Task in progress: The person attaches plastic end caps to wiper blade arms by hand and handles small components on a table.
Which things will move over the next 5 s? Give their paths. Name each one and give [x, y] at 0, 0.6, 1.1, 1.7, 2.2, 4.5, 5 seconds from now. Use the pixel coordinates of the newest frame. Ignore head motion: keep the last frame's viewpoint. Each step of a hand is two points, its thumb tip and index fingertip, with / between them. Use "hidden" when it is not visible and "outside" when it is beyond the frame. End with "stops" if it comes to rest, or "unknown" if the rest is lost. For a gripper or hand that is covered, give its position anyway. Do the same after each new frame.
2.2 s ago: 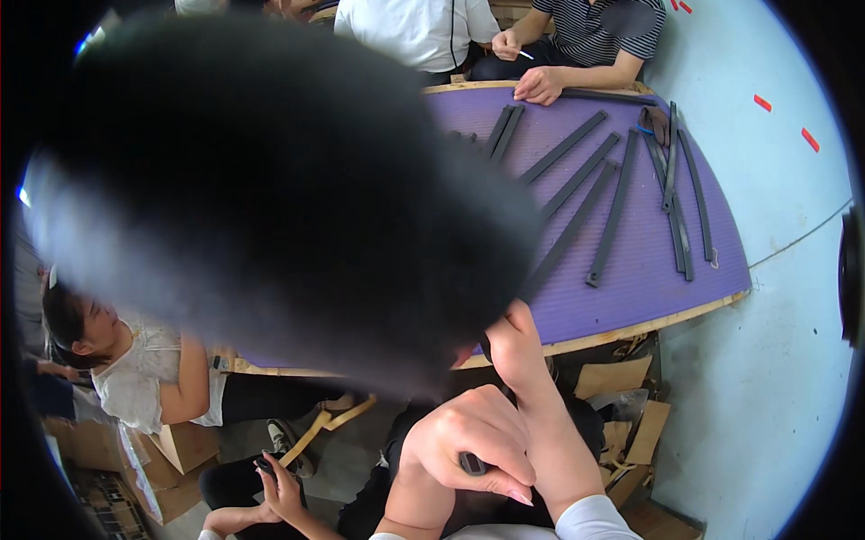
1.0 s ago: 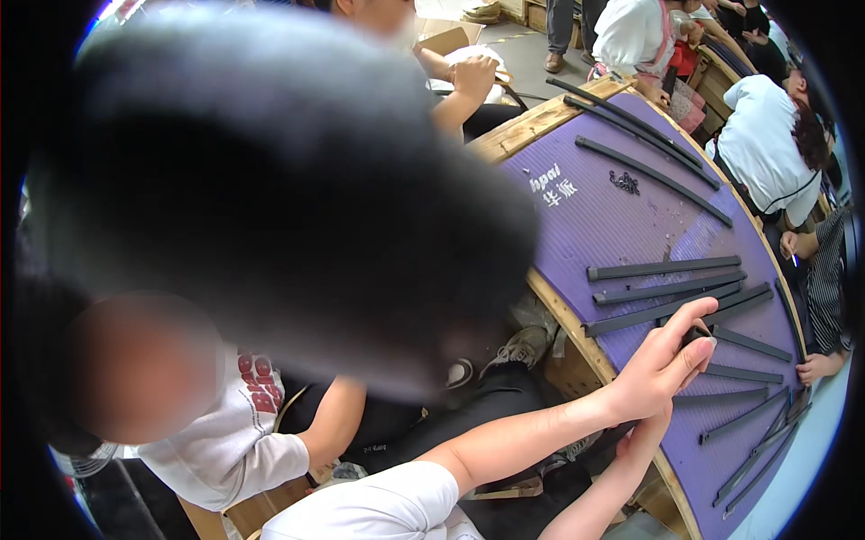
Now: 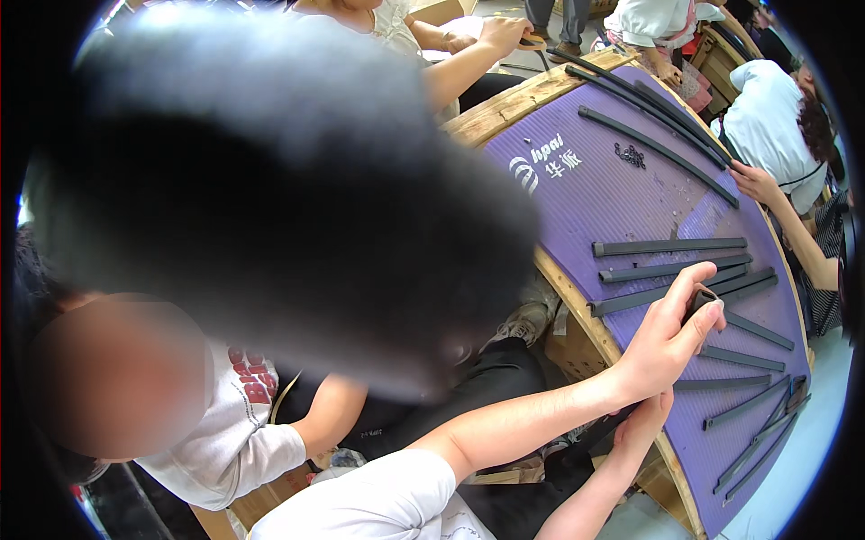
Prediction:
black plastic wiper arm with end cap: [657, 378] [647, 382] [643, 383] [654, 382] [692, 384] [673, 308] [679, 333]
thin black strip with yellow tape backing: hidden hidden [662, 367] [661, 373] [699, 378] hidden hidden
left hand: [715, 305]/[715, 273] [704, 281]/[704, 257] [686, 270]/[693, 257] [686, 278]/[691, 247] [712, 336]/[709, 305] [664, 273]/[665, 270] [664, 292]/[664, 297]
right hand: [655, 366]/[646, 356] [673, 361]/[654, 358] [665, 371]/[647, 370] [663, 374]/[645, 382] [696, 380]/[679, 377] unknown

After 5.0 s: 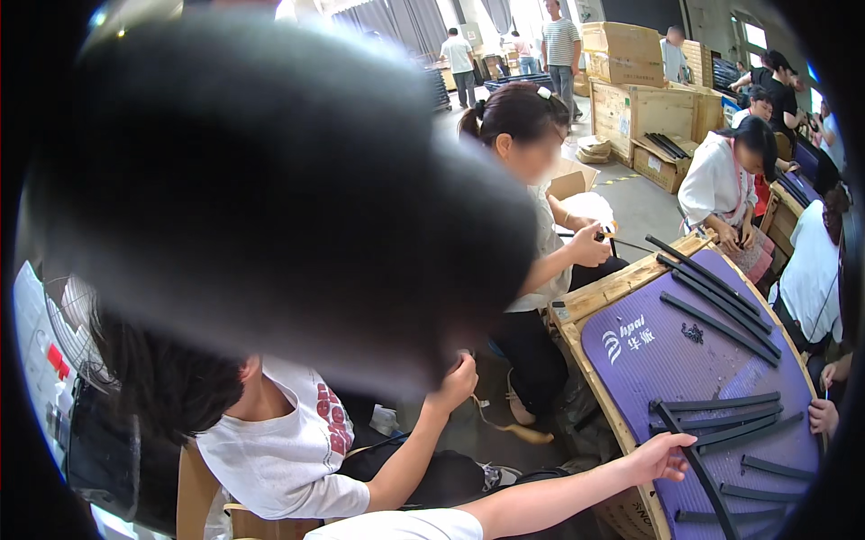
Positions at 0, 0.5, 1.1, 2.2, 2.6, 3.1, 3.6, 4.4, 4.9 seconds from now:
black plastic wiper arm with end cap: [699, 467] outside outside [678, 523] [709, 435] stops
thin black strip with yellow tape backing: hidden hidden hidden [721, 516] [709, 505] [693, 487] [683, 488] [697, 529] outside
left hand: [692, 436]/[693, 442] outside outside [753, 486]/[746, 489] [747, 421]/[747, 416] [721, 346]/[721, 340] [712, 380]/[717, 372] [703, 489]/[710, 480] [676, 519]/[682, 514]

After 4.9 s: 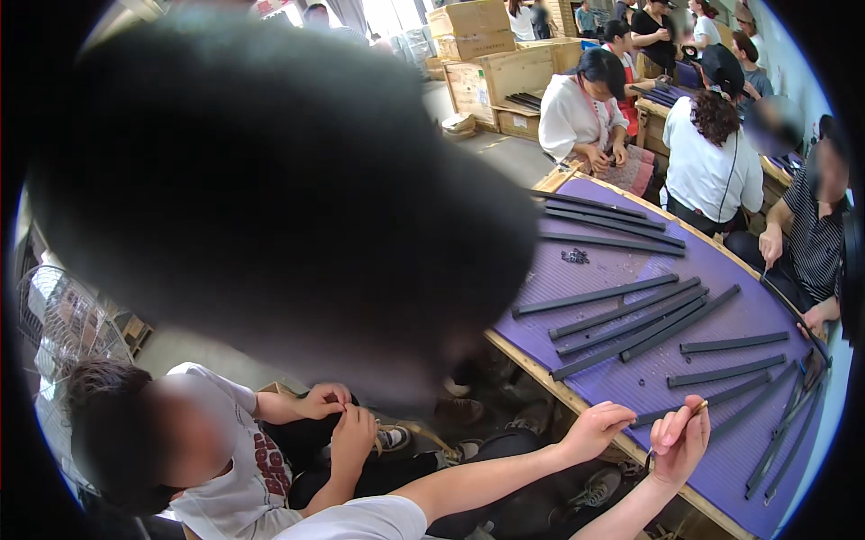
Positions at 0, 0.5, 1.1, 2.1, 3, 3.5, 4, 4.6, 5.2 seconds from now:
thin black strip with yellow tape backing: [658, 445] [677, 459] [700, 432] [709, 407] [702, 382] [679, 421] [678, 423] [677, 418] [672, 413]
left hand: [630, 422]/[634, 415] [625, 434]/[643, 431] [623, 446]/[641, 445] [682, 383]/[698, 371] [677, 371]/[694, 355] [681, 365]/[699, 347] [683, 379]/[701, 361] [680, 372]/[697, 353] [678, 367]/[695, 352]
right hand: [702, 414]/[687, 399] [716, 434]/[707, 429] [725, 426]/[713, 418] [722, 402]/[716, 401] [715, 387]/[706, 382] [733, 391]/[731, 394] [729, 396]/[728, 392] [727, 392]/[725, 388] [722, 385]/[719, 390]

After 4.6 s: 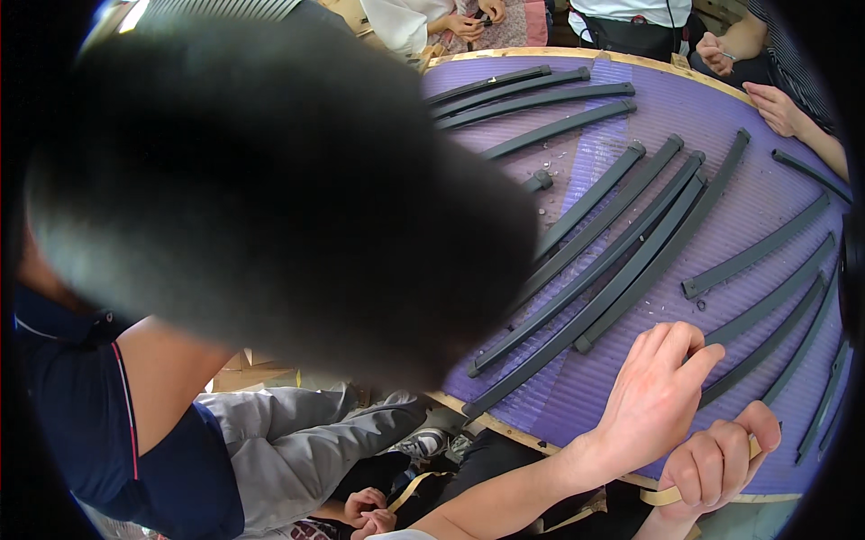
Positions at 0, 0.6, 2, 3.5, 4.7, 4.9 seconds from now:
thin black strip with yellow tape backing: [669, 495] [656, 498] [655, 526] [732, 466] [712, 496] [709, 496]
left hand: [690, 380]/[721, 350] [686, 374]/[716, 350] [703, 361]/[722, 337] [670, 374]/[706, 346] [697, 370]/[720, 347] [693, 375]/[719, 349]
right hand: [771, 425]/[765, 441] [763, 429]/[753, 453] [756, 457]/[747, 477] [742, 466]/[726, 484] [721, 509]/[697, 513] [716, 517]/[694, 513]

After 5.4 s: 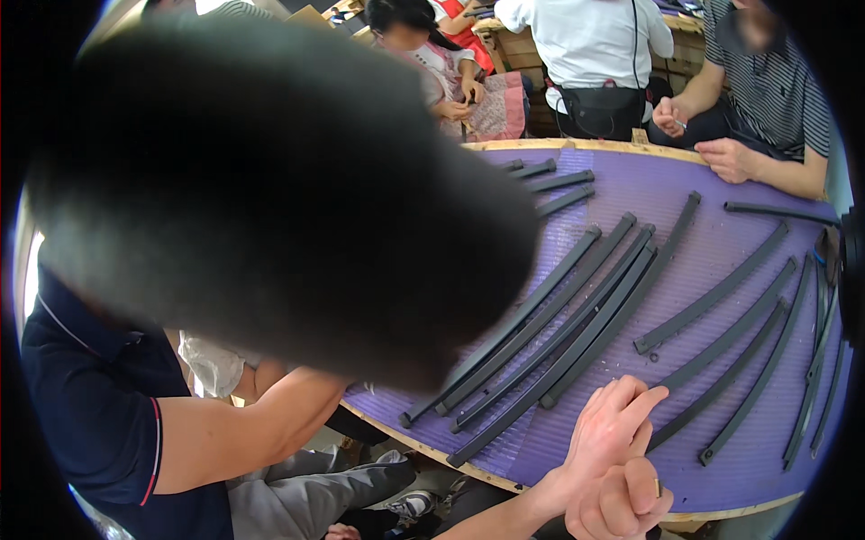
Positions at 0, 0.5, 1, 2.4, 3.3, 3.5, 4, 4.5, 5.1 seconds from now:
thin black strip with yellow tape backing: [657, 489] [682, 490] [681, 491] outside outside outside outside outside outside
black plastic wiper arm with end cap: [723, 381] [723, 381] [723, 381] [723, 381] [723, 381] [723, 381] [714, 410] [702, 416] [724, 408]
left hand: [646, 413]/[665, 389] [650, 405]/[663, 385] [650, 408]/[663, 389] [620, 476]/[644, 458] [593, 466]/[598, 448] [601, 477]/[606, 454] [614, 476]/[623, 454] [587, 429]/[596, 419] [595, 446]/[598, 431]
right hand: [663, 497]/[649, 495] [693, 491]/[672, 508] [690, 508]/[671, 508] outside outside outside outside outside outside

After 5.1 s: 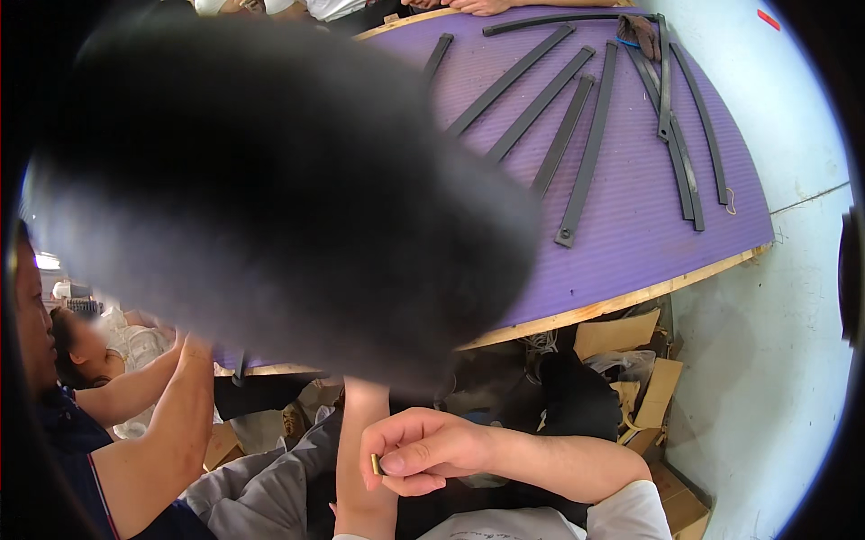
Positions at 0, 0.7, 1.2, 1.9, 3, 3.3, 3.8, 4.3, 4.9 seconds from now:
thin black strip with yellow tape backing: [377, 464] [363, 471] [358, 472] [361, 472] [362, 481] [377, 470] [389, 436] [398, 397] [408, 350]
black plastic wiper arm with end cap: [543, 182] [536, 177] [533, 182] [537, 171] [550, 141] [502, 161] [468, 77] [486, 48] [536, 73]
left hand: [417, 279]/[408, 262] [453, 315]/[446, 288] [451, 309]/[446, 286] [448, 323]/[441, 289] [462, 336]/[455, 285] [426, 292]/[403, 254] [327, 143]/[300, 125] [295, 53]/[298, 43] [315, 76]/[317, 77]
right hand: [385, 462]/[373, 485] [372, 468]/[362, 492] [369, 466]/[359, 492] [372, 470]/[358, 494] [371, 481]/[363, 501] [381, 468]/[367, 488] [398, 426]/[374, 448] unknown

